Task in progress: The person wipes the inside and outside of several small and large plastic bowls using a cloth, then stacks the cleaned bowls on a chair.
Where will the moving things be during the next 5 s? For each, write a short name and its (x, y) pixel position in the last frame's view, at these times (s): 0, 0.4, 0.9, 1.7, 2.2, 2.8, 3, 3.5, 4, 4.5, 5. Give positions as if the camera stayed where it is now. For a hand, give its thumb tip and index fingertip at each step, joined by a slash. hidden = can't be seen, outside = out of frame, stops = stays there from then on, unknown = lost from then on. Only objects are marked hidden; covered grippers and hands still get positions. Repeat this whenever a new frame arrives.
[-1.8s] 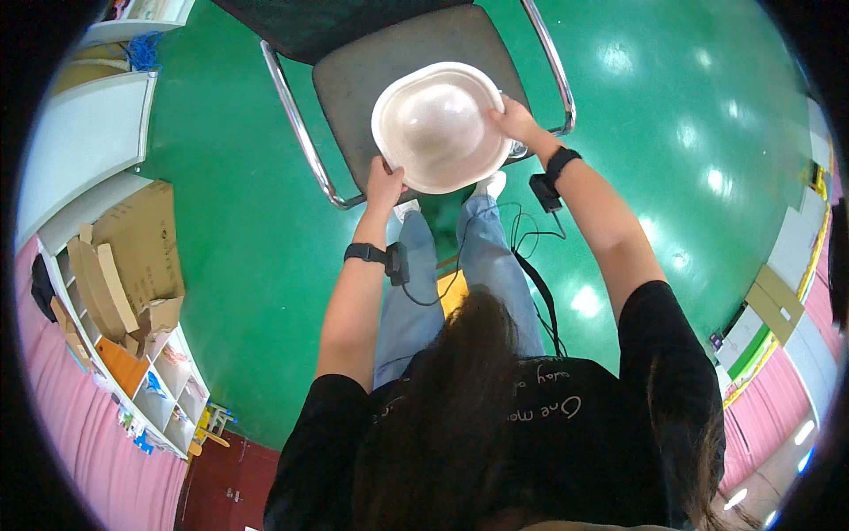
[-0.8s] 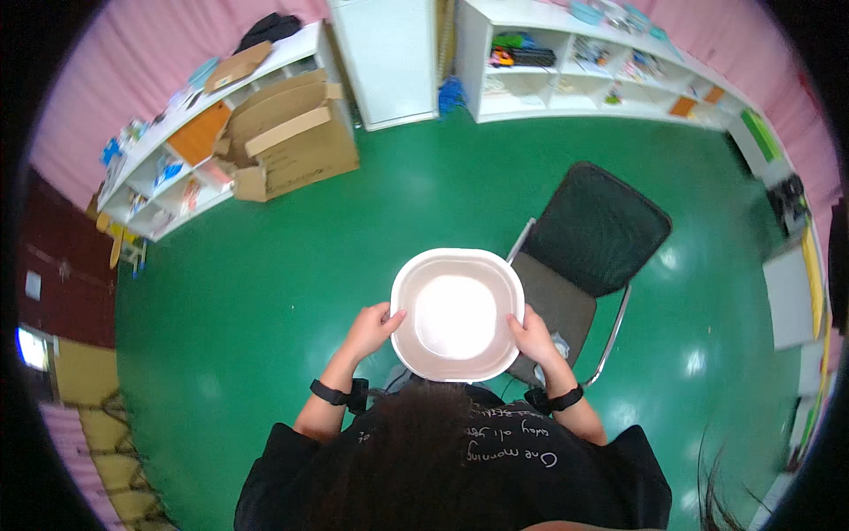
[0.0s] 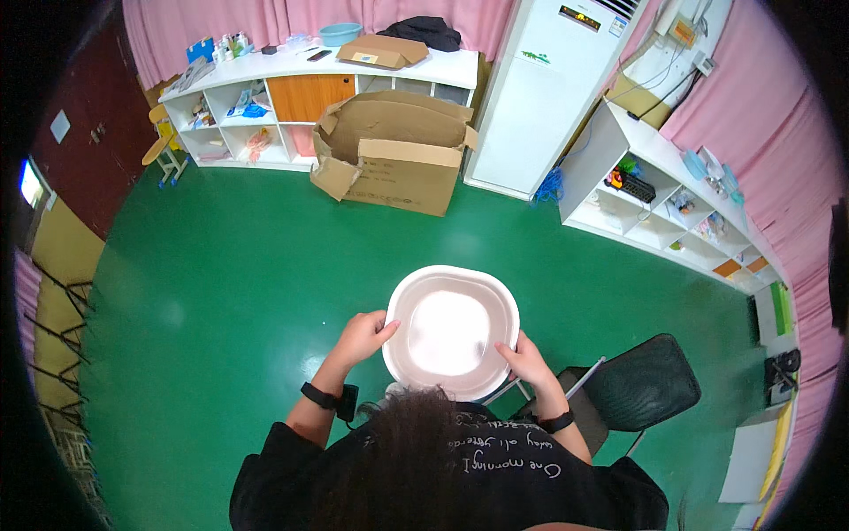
beige square plastic basin: (450, 332) (466, 304) (552, 223) (643, 208) (684, 220) (707, 218) (713, 224) (731, 230) (736, 223) (734, 217) (730, 204)
left hand: (399, 323)/(387, 330) (420, 290)/(408, 299) (522, 204)/(509, 209) (632, 180)/(623, 180) (675, 196)/(671, 199) (698, 200)/(693, 200) (706, 206)/(701, 207) (724, 216)/(720, 217) (729, 209)/(726, 211) (730, 208)/(728, 210) (735, 209)/(734, 211)
right hand: (497, 343)/(502, 335) (509, 310)/(511, 310) (584, 235)/(585, 235) (657, 229)/(657, 233) (696, 239)/(696, 242) (714, 230)/(716, 234) (720, 235)/(722, 239) (738, 239)/(742, 242) (742, 233)/(744, 234) (741, 228)/(741, 226) (738, 213)/(737, 210)

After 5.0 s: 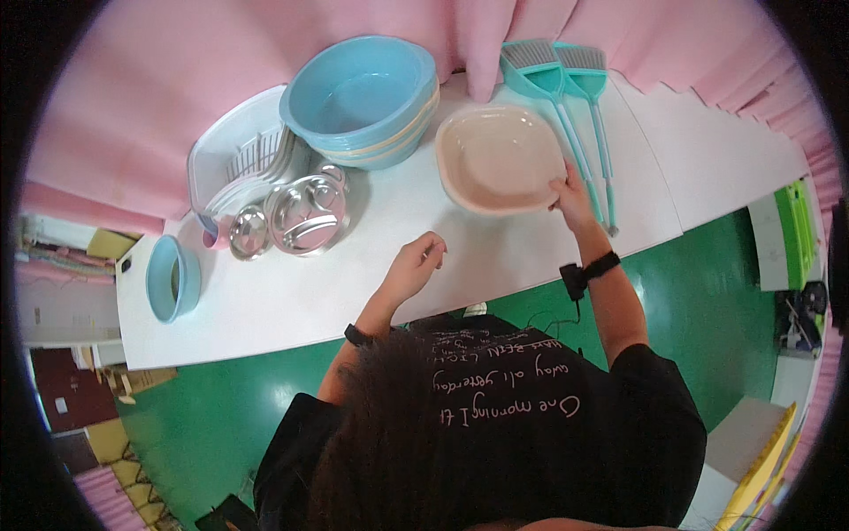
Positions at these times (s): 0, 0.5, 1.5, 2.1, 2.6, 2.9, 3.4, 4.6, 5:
beige square plastic basin: (500, 159) (504, 125) (517, 119) (517, 119) (517, 119) (517, 119) (517, 119) hidden hidden
stack of blue and beige basins: (362, 106) (362, 106) (360, 109) (365, 101) (362, 81) (374, 187) (333, 285) (220, 481) (180, 470)
round blue plastic basin: (359, 92) (359, 92) (354, 94) (360, 88) (357, 76) (367, 187) (321, 294) (216, 488) (176, 476)
left hand: (437, 247)/(439, 251) (414, 232)/(416, 237) (290, 130)/(310, 129) (302, 120)/(313, 119) (281, 136)/(288, 125) (318, 262)/(301, 238) (317, 377)/(281, 338) (254, 508)/(258, 506) (210, 497)/(217, 499)
right hand: (551, 183)/(555, 158) (550, 144)/(552, 124) (423, 84)/(439, 93) (423, 84)/(440, 85) (449, 84)/(455, 71) (474, 193)/(478, 157) (452, 256)/(441, 219) (208, 442)/(204, 424) (169, 428)/(169, 418)

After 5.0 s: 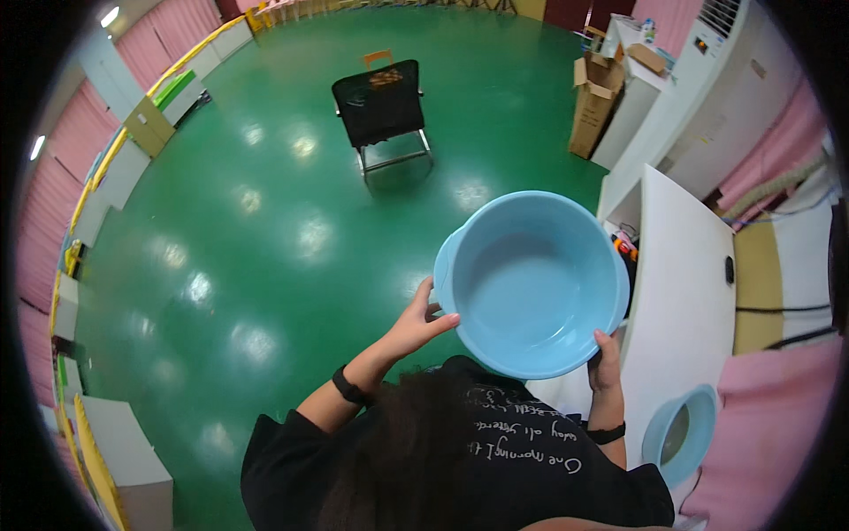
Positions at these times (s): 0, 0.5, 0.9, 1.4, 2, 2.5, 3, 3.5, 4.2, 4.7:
stack of blue and beige basins: (531, 285) (522, 171) (519, 109) (503, 65) (469, 36) (447, 24) (400, 22) (368, 30) (367, 46) (380, 74)
round blue plastic basin: (531, 284) (521, 170) (519, 108) (502, 64) (468, 35) (447, 23) (400, 21) (368, 30) (367, 48) (381, 76)
left hand: (455, 318)/(439, 275) (472, 178)/(460, 168) (480, 111)/(464, 108) (480, 70)/(462, 74) (452, 40)/(437, 49) (430, 26)/(424, 38) (397, 25)/(388, 38) (380, 30)/(376, 44) (390, 42)/(392, 54) (401, 65)/(409, 75)
right hand: (594, 335)/(597, 310) (577, 199)/(577, 190) (568, 126)/(567, 126) (541, 68)/(537, 70) (497, 33)/(494, 36) (470, 18)/(466, 21) (418, 12)/(412, 16) (373, 18)/(363, 25) (350, 38)/(341, 51) (360, 71)/(354, 84)

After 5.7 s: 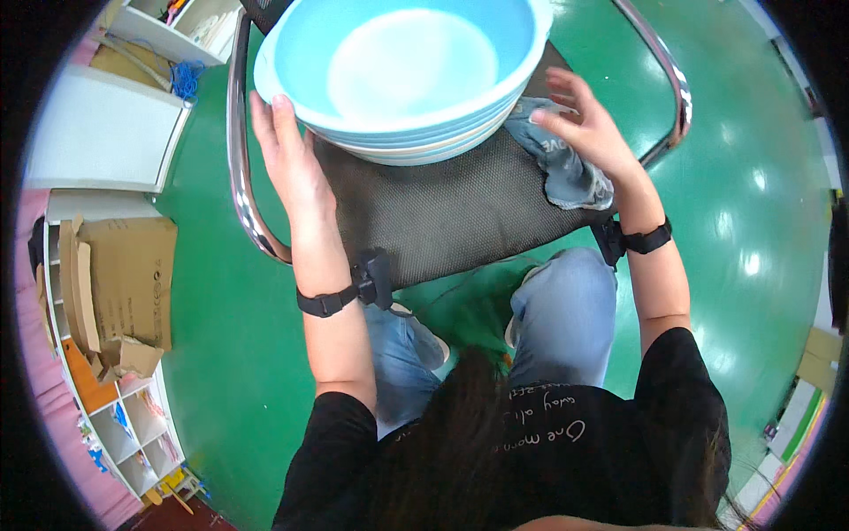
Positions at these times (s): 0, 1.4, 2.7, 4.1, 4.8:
round blue plastic basin: (403, 57) (389, 19) (356, 190) (326, 321) (338, 320)
gray-blue cloth: (564, 157) (581, 244) (555, 242) (313, 384) (339, 226)
left hand: (280, 101)/(256, 102) (372, 93)/(360, 69) (210, 419)/(121, 375) (274, 349)/(280, 331) (314, 363)/(314, 347)
right hand: (537, 118)/(550, 74) (588, 252)/(582, 198) (592, 258)/(587, 196) (342, 386)/(298, 373) (283, 222)/(293, 213)

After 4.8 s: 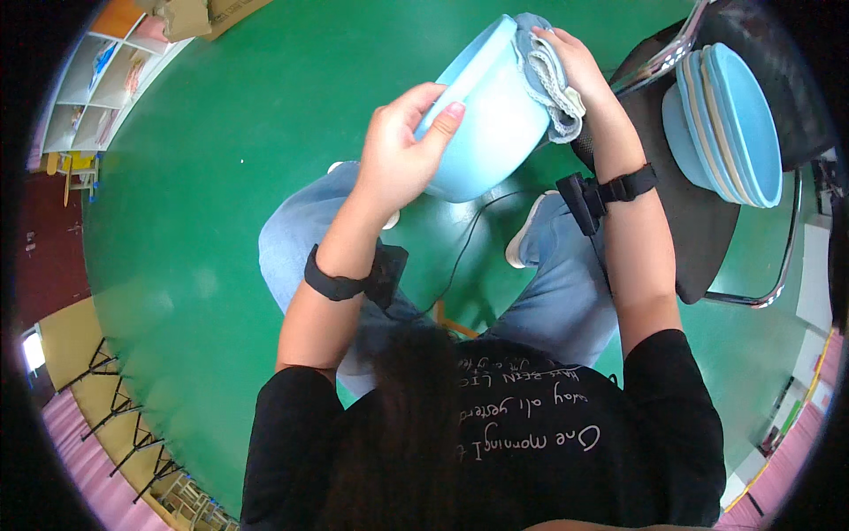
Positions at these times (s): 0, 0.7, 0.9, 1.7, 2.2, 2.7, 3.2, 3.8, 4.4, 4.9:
round blue plastic basin: (486, 117) (432, 98) (439, 128) (453, 105) (402, 91) (371, 97) (396, 108) (390, 95) (358, 96) (381, 93)
gray-blue cloth: (548, 80) (394, 94) (465, 103) (559, 63) (474, 88) (470, 89) (470, 84) (475, 115) (436, 109) (471, 90)
left hand: (462, 106)/(462, 102) (331, 70)/(402, 64) (410, 70)/(430, 91) (377, 66)/(396, 58) (334, 49)/(354, 45) (269, 62)/(298, 53) (323, 65)/(346, 61) (302, 65)/(329, 57) (280, 73)/(305, 64) (286, 69)/(318, 59)
right hand: (527, 29)/(522, 36) (401, 143)/(397, 87) (460, 66)/(471, 40) (566, 35)/(542, 36) (480, 72)/(485, 46) (476, 82)/(481, 57) (479, 88)/(469, 54) (486, 102)/(481, 86) (458, 115)/(439, 87) (488, 90)/(479, 63)

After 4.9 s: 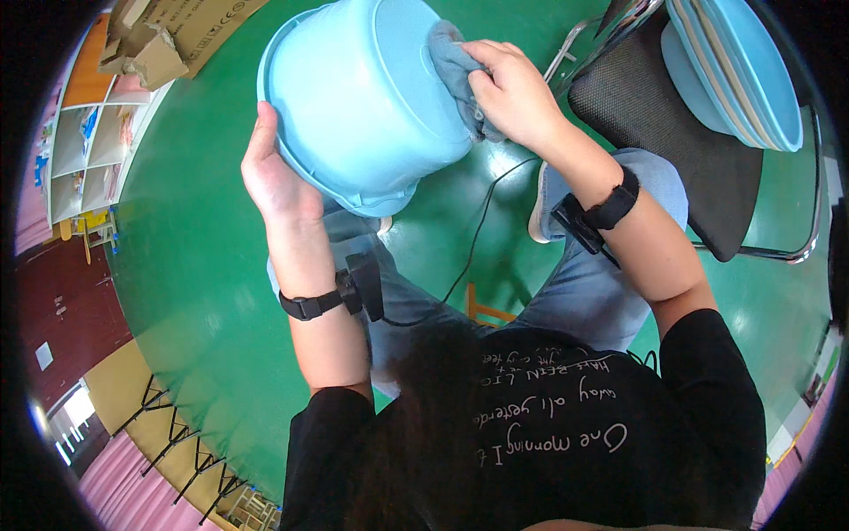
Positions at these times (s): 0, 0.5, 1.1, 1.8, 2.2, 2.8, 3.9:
round blue plastic basin: (363, 102) (351, 110) (366, 110) (416, 155) (411, 166) (461, 139) (356, 104)
gray-blue cloth: (459, 77) (446, 89) (464, 92) (423, 92) (410, 110) (505, 89) (530, 79)
left hand: (258, 106)/(290, 84) (252, 108)/(279, 86) (269, 98)/(299, 79) (331, 84)/(400, 76) (335, 91)/(397, 82) (432, 98)/(453, 111) (220, 140)/(254, 88)
right hand: (477, 73)/(460, 47) (475, 88)/(439, 66) (479, 80)/(459, 65) (456, 132)/(420, 107) (441, 169)/(394, 152) (487, 40)/(472, 35) (503, 21)/(481, 28)

